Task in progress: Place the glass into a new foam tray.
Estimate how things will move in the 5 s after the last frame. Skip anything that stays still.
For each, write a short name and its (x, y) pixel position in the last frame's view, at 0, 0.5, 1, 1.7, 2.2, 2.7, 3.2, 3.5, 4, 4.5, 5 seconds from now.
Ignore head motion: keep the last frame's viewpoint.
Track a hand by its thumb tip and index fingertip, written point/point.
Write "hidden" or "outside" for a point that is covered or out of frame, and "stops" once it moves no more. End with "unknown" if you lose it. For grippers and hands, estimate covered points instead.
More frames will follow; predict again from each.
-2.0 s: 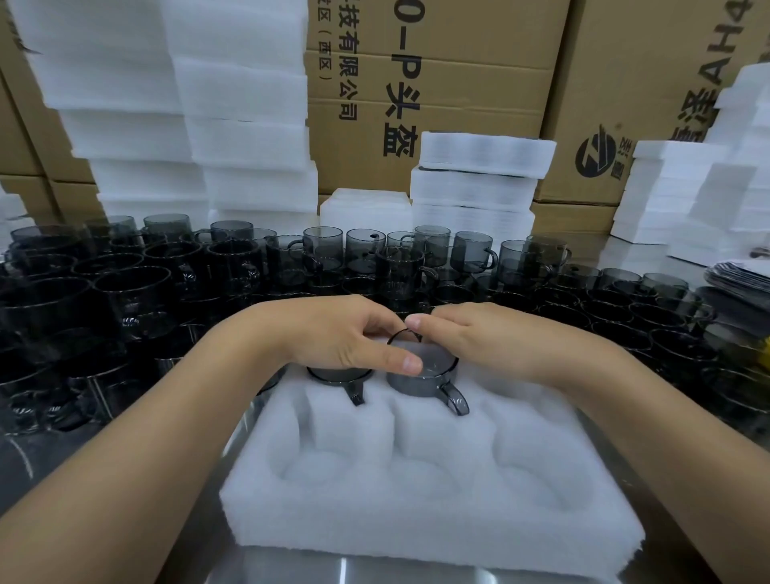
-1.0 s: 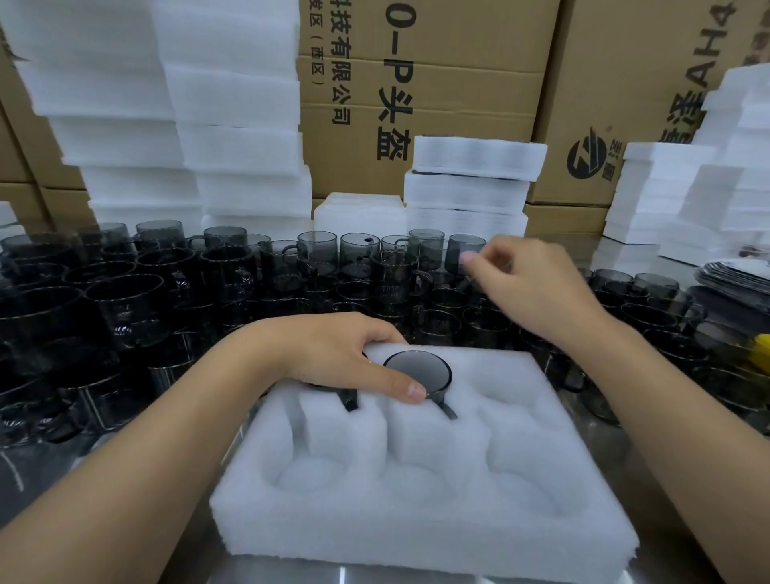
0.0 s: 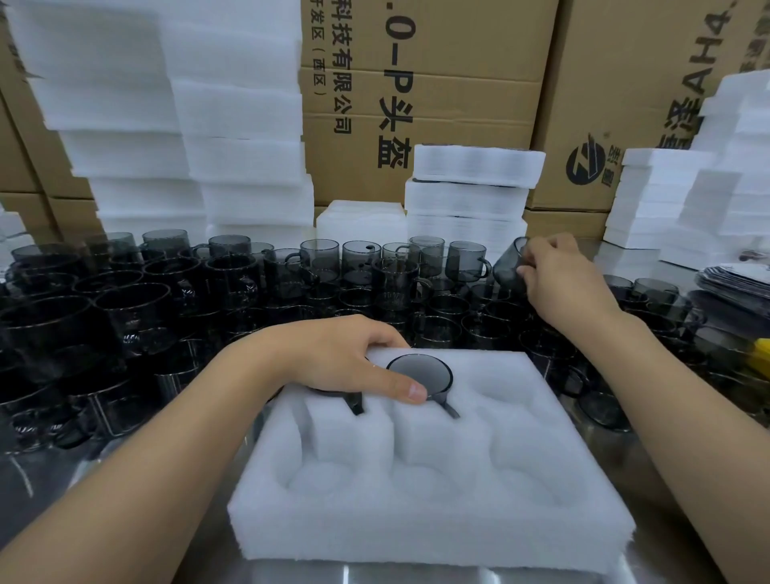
smoky glass mug: (513, 265) (409, 291) (421, 276) (447, 290) (423, 269) (508, 316) (491, 355) (494, 364) (495, 365) (489, 385) (490, 375)
left hand: (428, 397)/(419, 373) (425, 387)/(412, 345) (437, 321)/(413, 264) (433, 330)/(430, 255) (412, 275)/(426, 278) (426, 310)/(435, 292) (424, 311)/(434, 297) (423, 311)/(431, 289) (425, 315)/(432, 292) (406, 308)/(414, 306) (392, 314)/(410, 310)
right hand: (524, 262)/(531, 260) (424, 281)/(426, 297) (441, 266)/(426, 284) (457, 250)/(431, 289) (452, 270)/(412, 275) (506, 294)/(472, 272) (506, 358)/(469, 323) (505, 384)/(467, 350) (464, 250)/(432, 263) (408, 332)/(404, 312) (417, 301)/(420, 295)

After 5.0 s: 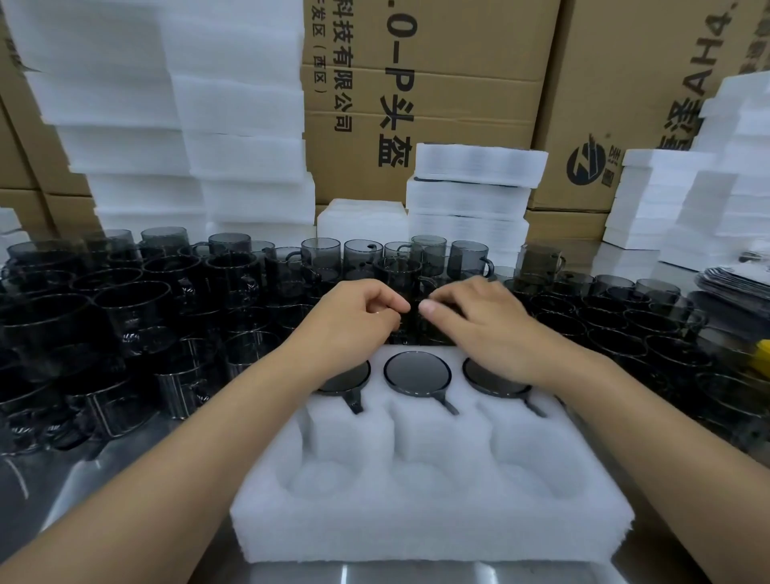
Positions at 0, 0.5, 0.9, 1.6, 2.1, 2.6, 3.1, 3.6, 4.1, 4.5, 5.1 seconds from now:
smoky glass mug: (539, 265) (534, 255) (531, 262) (413, 277) (421, 286) (419, 277) (425, 270) (406, 290) (313, 375) (310, 441) (319, 448)
left hand: (395, 313)/(414, 310) (399, 315)/(414, 314) (405, 316)/(416, 313) (397, 277)/(419, 286) (408, 279)/(410, 278) (401, 264)/(399, 256) (411, 283)/(413, 268) (418, 335)/(405, 269) (296, 324)/(344, 304) (289, 403)/(333, 348) (280, 438)/(347, 354)
right hand: (421, 301)/(423, 294) (514, 265)/(532, 229) (530, 258)/(540, 252) (406, 271)/(434, 288) (433, 288)/(417, 281) (438, 299)/(425, 283) (443, 302)/(422, 278) (401, 273)/(408, 272) (357, 365)/(350, 359) (353, 434)/(342, 431) (336, 467)/(305, 416)

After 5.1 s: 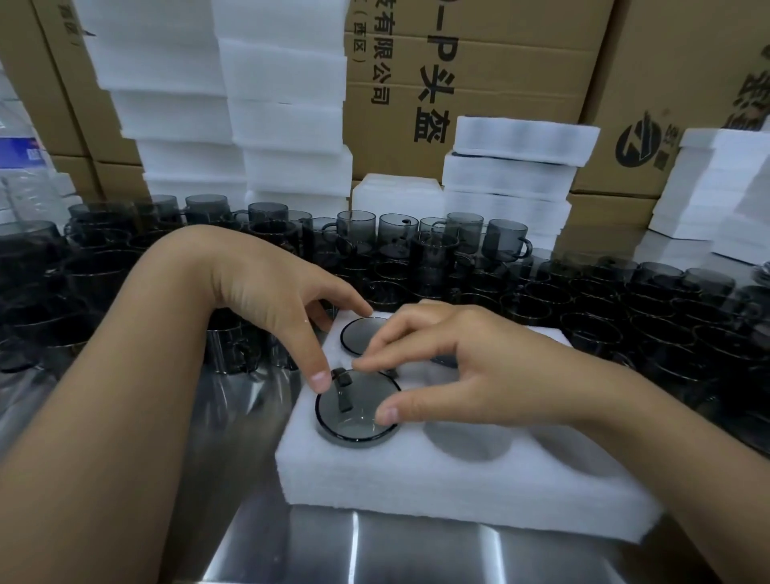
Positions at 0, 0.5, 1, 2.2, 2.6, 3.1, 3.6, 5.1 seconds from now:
smoky glass mug: hidden hidden hidden (447, 239) (461, 243) (450, 255) (443, 256) (433, 259)
left hand: (323, 392)/(383, 322) (409, 268)/(423, 237) (435, 306)/(455, 311) (471, 270)/(450, 235) (454, 248)/(461, 248) (436, 227)/(459, 249) (457, 280)/(459, 243) (436, 299)/(444, 217)
right hand: (375, 423)/(345, 375) (372, 379)/(359, 372) (455, 286)/(446, 230) (473, 251)/(480, 243) (490, 253)/(490, 239) (487, 261)/(479, 236) (482, 243)/(447, 249) (458, 285)/(461, 218)

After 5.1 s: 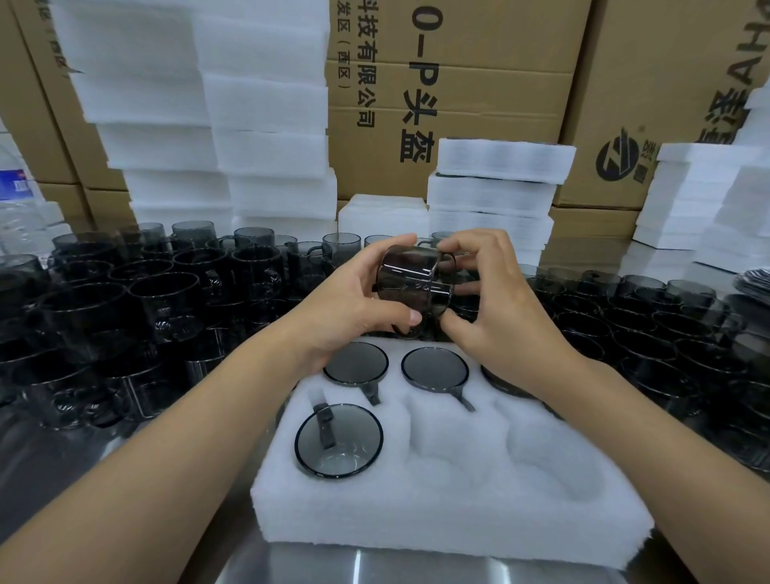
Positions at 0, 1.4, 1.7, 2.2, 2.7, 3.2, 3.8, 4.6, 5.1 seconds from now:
smoky glass mug: (415, 282) (444, 426) (448, 435) (443, 462) (447, 447) stops
smoky glass mug: hidden (484, 263) (484, 263) (484, 263) (484, 263) (486, 257) (503, 217) (423, 298) (439, 287)
left hand: (417, 323)/(423, 242) (429, 276)/(450, 274) (427, 277)/(449, 277) (396, 251)/(417, 271) (393, 253)/(415, 278) (413, 277)/(424, 286) (425, 281)/(431, 292) (412, 251)/(434, 273) (394, 237)/(427, 263)
right hand: (440, 307)/(436, 244) (392, 443)/(424, 379) (383, 479)/(428, 399) (345, 407)/(340, 349) (363, 366)/(337, 343) (485, 259)/(491, 237) (505, 209)/(505, 213) (420, 333)/(429, 262) (436, 322)/(433, 237)

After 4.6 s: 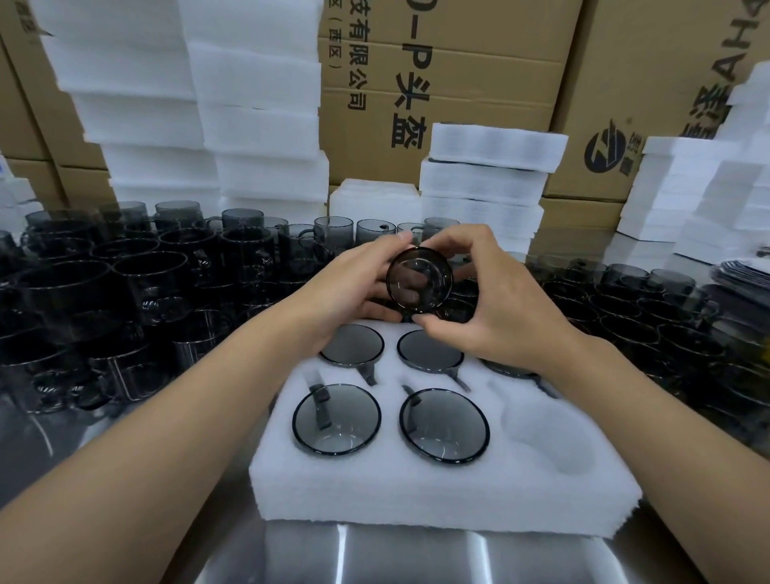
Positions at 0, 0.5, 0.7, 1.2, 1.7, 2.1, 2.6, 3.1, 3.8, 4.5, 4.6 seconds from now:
smoky glass mug: (419, 281) (435, 269) (439, 262) (441, 255) (422, 261) (425, 261) (430, 265) (440, 288) (504, 285) (557, 413) (555, 417)
left hand: (409, 233)/(429, 256) (391, 218)/(423, 246) (392, 218)/(424, 247) (427, 249)/(433, 267) (389, 242)/(415, 270) (393, 238)/(422, 258) (410, 234)/(430, 265) (441, 293)/(451, 252) (397, 211)/(423, 249) (387, 211)/(427, 256) (388, 213)/(428, 257)
right hand: (416, 315)/(426, 243) (432, 305)/(430, 219) (435, 288)/(444, 212) (428, 280)/(446, 209) (449, 262)/(439, 215) (437, 278)/(441, 212) (421, 300)/(436, 216) (417, 322)/(416, 242) (482, 294)/(463, 253) (626, 442)/(509, 388) (625, 448)/(508, 394)

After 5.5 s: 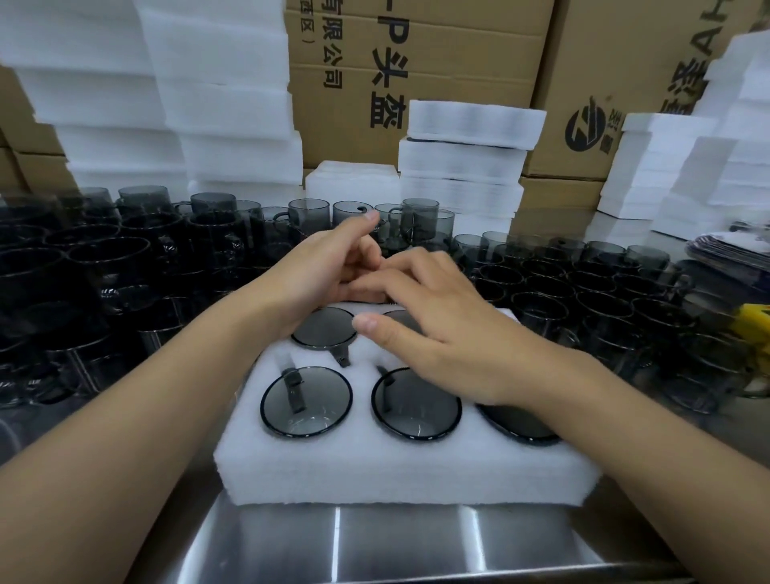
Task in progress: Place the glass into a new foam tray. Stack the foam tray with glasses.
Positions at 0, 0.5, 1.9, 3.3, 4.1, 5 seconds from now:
white foam tray: (409, 412) (409, 412) (480, 72) (487, 74) stops
white foam tray: (353, 176) (353, 176) (353, 176) (340, 54) (398, 143) (403, 393)
smoky glass mug: (403, 323) (403, 323) (484, 46) hidden hidden hidden
smoky glass mug: (475, 333) (475, 333) (522, 42) hidden hidden hidden
smoky glass mug: (416, 405) (416, 405) (486, 58) hidden hidden hidden
smoky glass mug: (520, 421) (516, 423) (519, 56) hidden hidden hidden
left hand: (374, 212)/(377, 264) (395, 307)/(363, 312) (427, 71)/(454, 42) (337, 154)/(344, 109) (258, 153)/(348, 99) (438, 313)/(463, 306)
right hand: (356, 310)/(343, 289) (448, 476)/(423, 402) (513, 75)/(505, 51) (396, 129)/(385, 111) (467, 237)/(426, 189) (422, 455)/(429, 425)

